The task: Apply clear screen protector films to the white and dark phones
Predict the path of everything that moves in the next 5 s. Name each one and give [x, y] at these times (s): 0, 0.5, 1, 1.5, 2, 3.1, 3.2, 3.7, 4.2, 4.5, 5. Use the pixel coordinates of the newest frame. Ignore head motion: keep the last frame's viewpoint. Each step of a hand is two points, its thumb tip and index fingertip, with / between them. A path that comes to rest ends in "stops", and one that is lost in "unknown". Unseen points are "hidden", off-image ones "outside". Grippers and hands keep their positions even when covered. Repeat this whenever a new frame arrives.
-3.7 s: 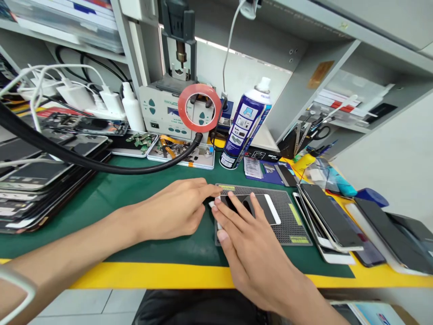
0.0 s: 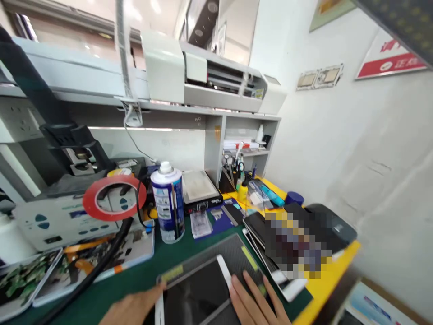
white smartphone: hidden hidden [198, 310] [203, 319] [196, 315] [199, 308] stops
small white cleaning wipe: hidden hidden hidden hidden [219, 273] [183, 323] [207, 301] [173, 322] [228, 284] [203, 304] [214, 296]
right hand: outside/[225, 296] [184, 232]/[165, 213] unknown

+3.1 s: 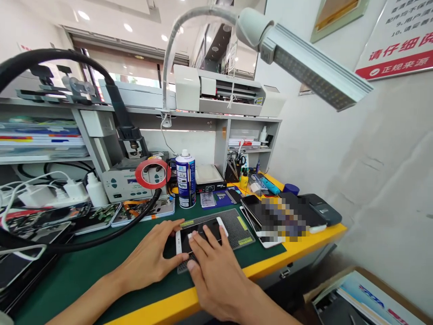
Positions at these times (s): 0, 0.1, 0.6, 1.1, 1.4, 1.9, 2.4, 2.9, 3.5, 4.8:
white smartphone: [202, 236] [201, 235] [201, 235] [199, 235] [201, 235] [201, 235] [195, 232] [197, 228] [193, 240] [188, 243]
small white cleaning wipe: [191, 235] [206, 230] [186, 234] [221, 228] [204, 233] [211, 230] [215, 223] [213, 222] [210, 233] [187, 241]
left hand: [185, 250]/[186, 221] [185, 251]/[186, 221] [184, 252]/[186, 223] [184, 254]/[186, 224] [181, 254]/[183, 222] [181, 253]/[182, 223] [175, 243]/[177, 220] [177, 234]/[176, 218] [172, 262]/[179, 229] [164, 269]/[170, 239]
right hand: [193, 263]/[188, 238] [207, 258]/[202, 235] [184, 260]/[184, 236] [223, 253]/[217, 232] [200, 263]/[200, 237] [209, 257]/[206, 233] [221, 243]/[214, 224] [220, 230]/[213, 218] [216, 253]/[207, 235] [185, 271]/[185, 244]

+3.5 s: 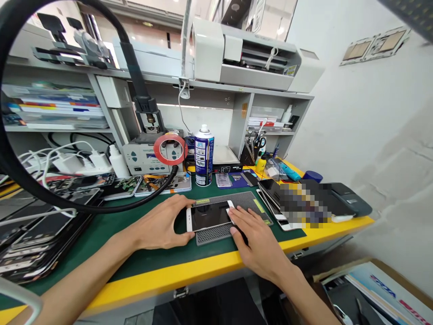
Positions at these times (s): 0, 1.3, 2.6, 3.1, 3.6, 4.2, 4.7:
small white cleaning wipe: [229, 210] [207, 216] [230, 210] [222, 209] [230, 205] [221, 200] [228, 200]
left hand: [193, 232]/[197, 204] [186, 238]/[189, 212] [200, 238]/[202, 206] [197, 236]/[193, 215] [195, 238]/[194, 213] [197, 240]/[196, 211] [196, 239]/[193, 213]
right hand: [236, 229]/[226, 212] [206, 242]/[205, 218] [234, 230]/[229, 211] [225, 230]/[220, 211] [233, 226]/[228, 210] [223, 218]/[221, 203] [228, 217]/[227, 202]

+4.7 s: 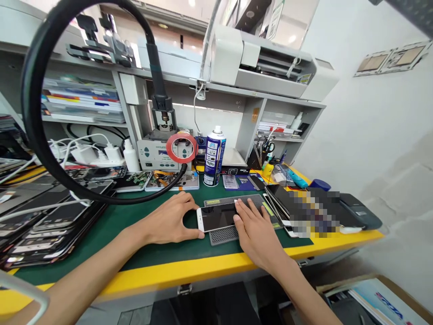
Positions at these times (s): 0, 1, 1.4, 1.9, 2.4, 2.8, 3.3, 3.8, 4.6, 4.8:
white smartphone: [220, 217] [222, 215] [222, 215] [224, 216] [227, 204] [225, 210] [226, 214] [227, 214] [224, 214] [223, 214]
small white cleaning wipe: [237, 201] [201, 218] [233, 211] [245, 210] [254, 210] [256, 211] [254, 212] [253, 212] [236, 212] [236, 200]
left hand: [205, 236]/[202, 211] [202, 232]/[203, 210] [206, 235]/[204, 210] [208, 233]/[208, 204] [212, 207]/[206, 201] [214, 219]/[207, 207] [214, 231]/[215, 213] [214, 230]/[217, 214] [208, 228]/[208, 201] [208, 228]/[207, 200]
right hand: [236, 218]/[235, 203] [197, 249]/[195, 222] [234, 235]/[228, 215] [248, 226]/[243, 212] [261, 213]/[254, 208] [262, 213]/[254, 208] [261, 214]/[254, 208] [260, 214]/[253, 208] [238, 231]/[233, 213] [236, 218]/[233, 202]

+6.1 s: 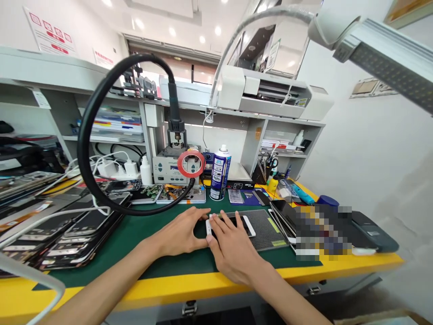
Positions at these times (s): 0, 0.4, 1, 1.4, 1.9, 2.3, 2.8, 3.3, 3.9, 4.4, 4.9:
small white cleaning wipe: [211, 217] [207, 220] [211, 227] [230, 228] [250, 225] [246, 216] [229, 217] [211, 219] [230, 219] [243, 218] [214, 218]
right hand: [211, 237]/[209, 218] [207, 242]/[202, 224] [209, 256]/[203, 232] [229, 256]/[224, 230] [252, 249]/[246, 227] [246, 238]/[244, 218] unknown

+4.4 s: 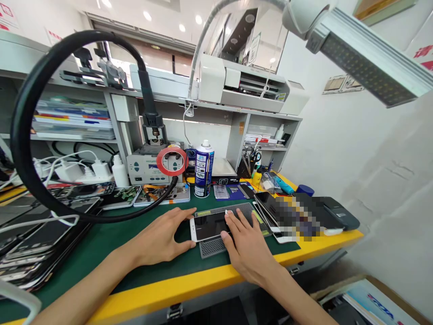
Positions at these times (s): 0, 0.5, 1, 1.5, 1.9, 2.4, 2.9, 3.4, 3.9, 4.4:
small white cleaning wipe: [227, 213] [197, 217] [210, 210] [230, 209] [213, 217] [193, 223] [225, 215] [224, 223] [195, 228] [192, 233]
left hand: [194, 241]/[196, 208] [191, 240]/[196, 208] [194, 240]/[197, 208] [194, 241]/[196, 207] [193, 242]/[196, 208] [192, 240]/[196, 209] [193, 242]/[195, 209] [195, 242]/[198, 208] [190, 243]/[196, 209] [184, 241]/[196, 210]
right hand: [224, 233]/[224, 215] [192, 242]/[194, 219] [206, 230]/[206, 212] [229, 228]/[228, 212] [208, 241]/[209, 220] [188, 255]/[188, 229] [225, 237]/[220, 219] [220, 252]/[219, 227] [187, 260]/[189, 231] [192, 262]/[186, 239]

